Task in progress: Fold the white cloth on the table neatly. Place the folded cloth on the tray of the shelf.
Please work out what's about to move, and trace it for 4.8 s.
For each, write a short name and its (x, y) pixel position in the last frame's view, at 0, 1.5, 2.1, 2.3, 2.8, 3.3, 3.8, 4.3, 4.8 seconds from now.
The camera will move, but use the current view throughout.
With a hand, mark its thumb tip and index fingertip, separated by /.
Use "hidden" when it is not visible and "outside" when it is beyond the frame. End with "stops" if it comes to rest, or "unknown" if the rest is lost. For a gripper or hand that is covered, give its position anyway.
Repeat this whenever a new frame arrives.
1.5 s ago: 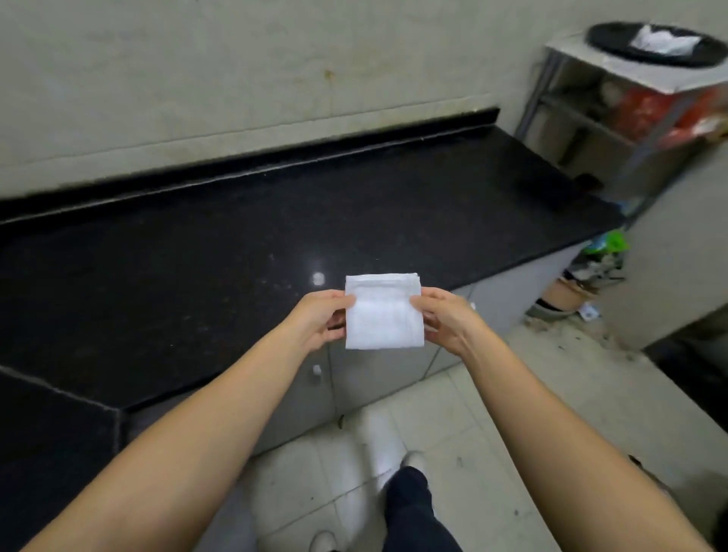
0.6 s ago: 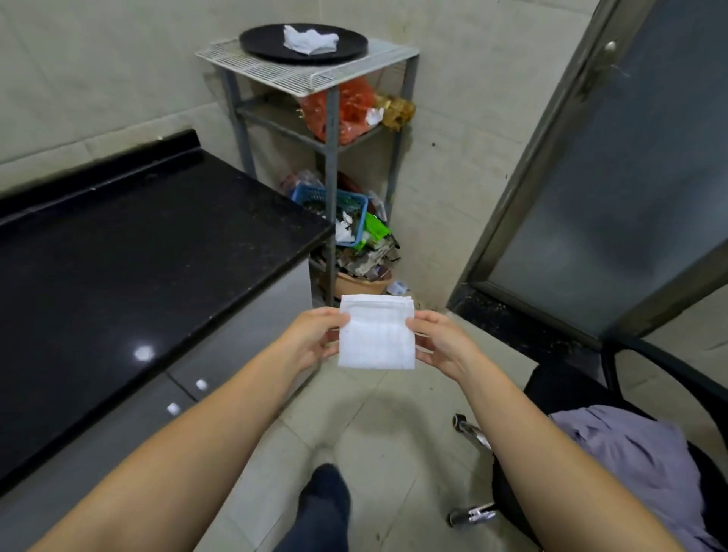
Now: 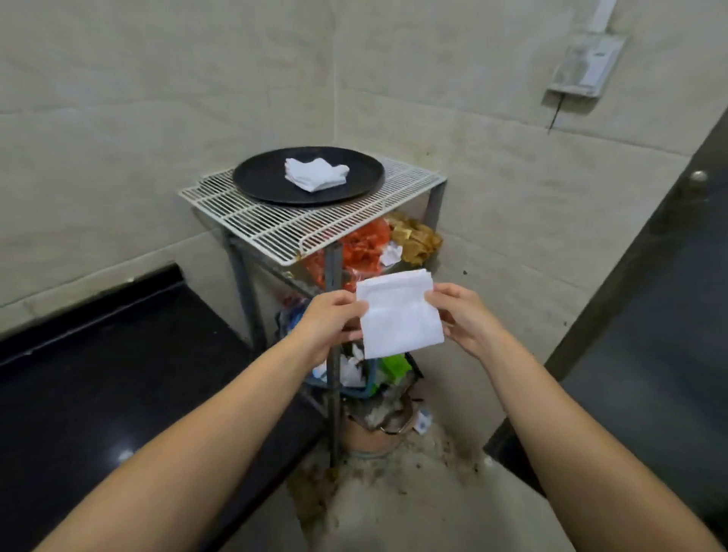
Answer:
white cloth: (399, 314) (321, 167) hidden hidden hidden hidden hidden hidden hidden
left hand: (368, 303)/(364, 308) (237, 168)/(241, 173) outside unknown
right hand: (425, 295)/(423, 290) (291, 132)/(285, 136) outside outside unknown

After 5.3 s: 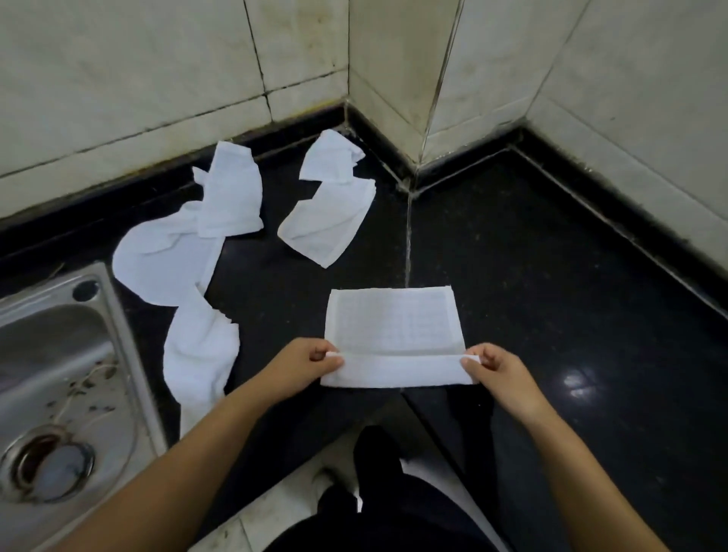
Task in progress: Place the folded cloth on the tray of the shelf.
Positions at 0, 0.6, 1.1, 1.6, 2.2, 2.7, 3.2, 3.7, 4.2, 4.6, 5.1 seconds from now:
white cloth: (396, 337) (393, 318) (398, 326) (431, 219) (407, 331) (408, 311) (409, 310) (441, 358) outside hidden hidden
left hand: (341, 359)/(343, 368) (348, 284)/(349, 268) (439, 291)/(454, 293) (421, 175)/(414, 178) (380, 353)/(385, 353) (385, 286)/(382, 279) (386, 299)/(369, 293) (413, 344)/(421, 334) outside unknown
right hand: (462, 362)/(462, 367) (450, 293)/(460, 282) (460, 331)/(465, 337) (479, 205)/(475, 211) (439, 355)/(436, 358) (438, 287)/(436, 282) (434, 309)/(439, 308) (465, 365)/(463, 350) outside unknown

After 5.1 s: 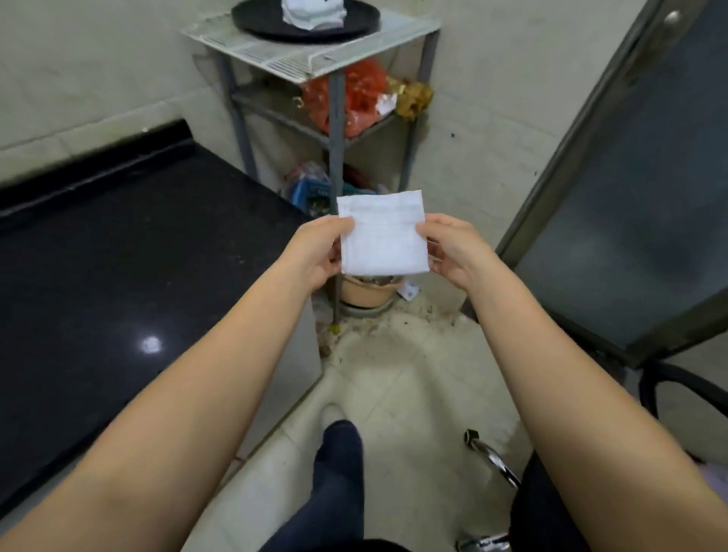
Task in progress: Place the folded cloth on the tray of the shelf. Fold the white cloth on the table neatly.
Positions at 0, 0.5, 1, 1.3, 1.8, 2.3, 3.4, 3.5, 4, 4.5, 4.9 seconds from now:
white cloth: (383, 233) outside outside outside outside hidden hidden hidden hidden hidden hidden
left hand: (354, 225)/(356, 220) outside outside (291, 10)/(290, 13) outside/(195, 6) outside unknown
right hand: (417, 229)/(414, 221) (374, 0)/outside outside (322, 8)/(316, 8) outside outside unknown

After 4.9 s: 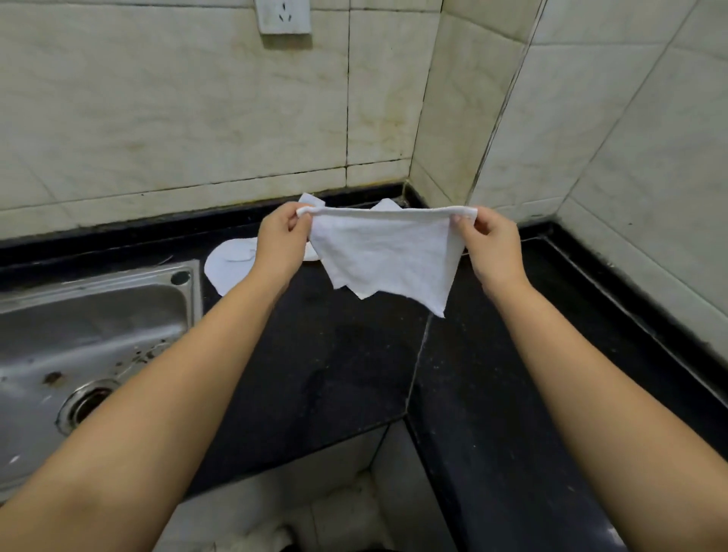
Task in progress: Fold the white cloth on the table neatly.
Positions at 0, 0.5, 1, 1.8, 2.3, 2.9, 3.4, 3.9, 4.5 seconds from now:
white cloth: (389, 253) (375, 367) (375, 360) (371, 332) (385, 292) (385, 356) (386, 358) (396, 351) (508, 517)
left hand: (306, 216)/(321, 216) (312, 373)/(315, 382) (325, 325)/(326, 316) (401, 284)/(404, 284) (369, 306)/(370, 304) (371, 326)/(372, 328) (369, 328)/(353, 322) (379, 334)/(376, 328) (487, 479)/(492, 480)
right hand: (458, 213)/(446, 215) (436, 375)/(433, 382) (427, 331)/(432, 335) (423, 306)/(428, 304) (414, 317)/(411, 309) (413, 335)/(413, 333) (411, 341)/(428, 346) (422, 354)/(419, 353) outside/(550, 538)

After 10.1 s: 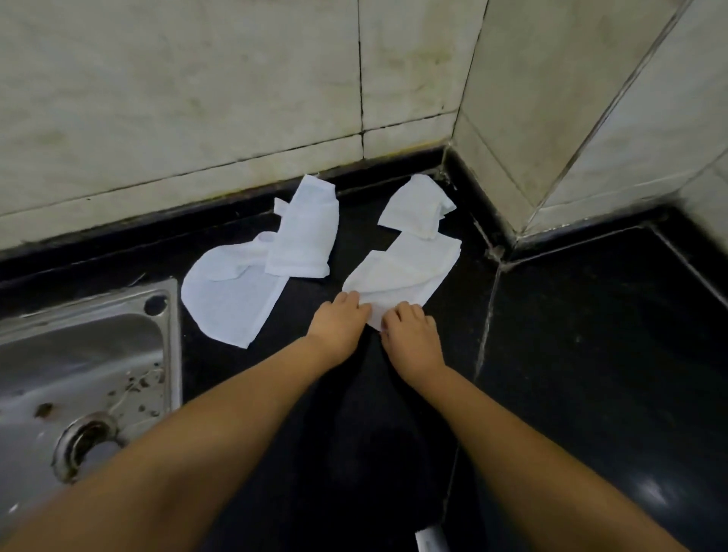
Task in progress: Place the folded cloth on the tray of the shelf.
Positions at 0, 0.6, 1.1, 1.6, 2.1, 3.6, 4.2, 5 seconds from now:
white cloth: (400, 277) (407, 339) (398, 288) (377, 430) (375, 407) (348, 440) (354, 401) (417, 477)
left hand: (354, 321)/(365, 300) (337, 318)/(332, 321) (282, 267)/(285, 281) (304, 434)/(304, 444) (304, 378)/(292, 364) (323, 477)/(322, 477) (321, 371)/(313, 358) (380, 465)/(390, 438)
right hand: (384, 339)/(390, 331) (487, 308)/(475, 297) (535, 271)/(520, 261) (463, 433)/(454, 438) (436, 364)/(437, 342) (387, 483)/(385, 479) (378, 368)/(389, 356) (447, 495)/(441, 485)

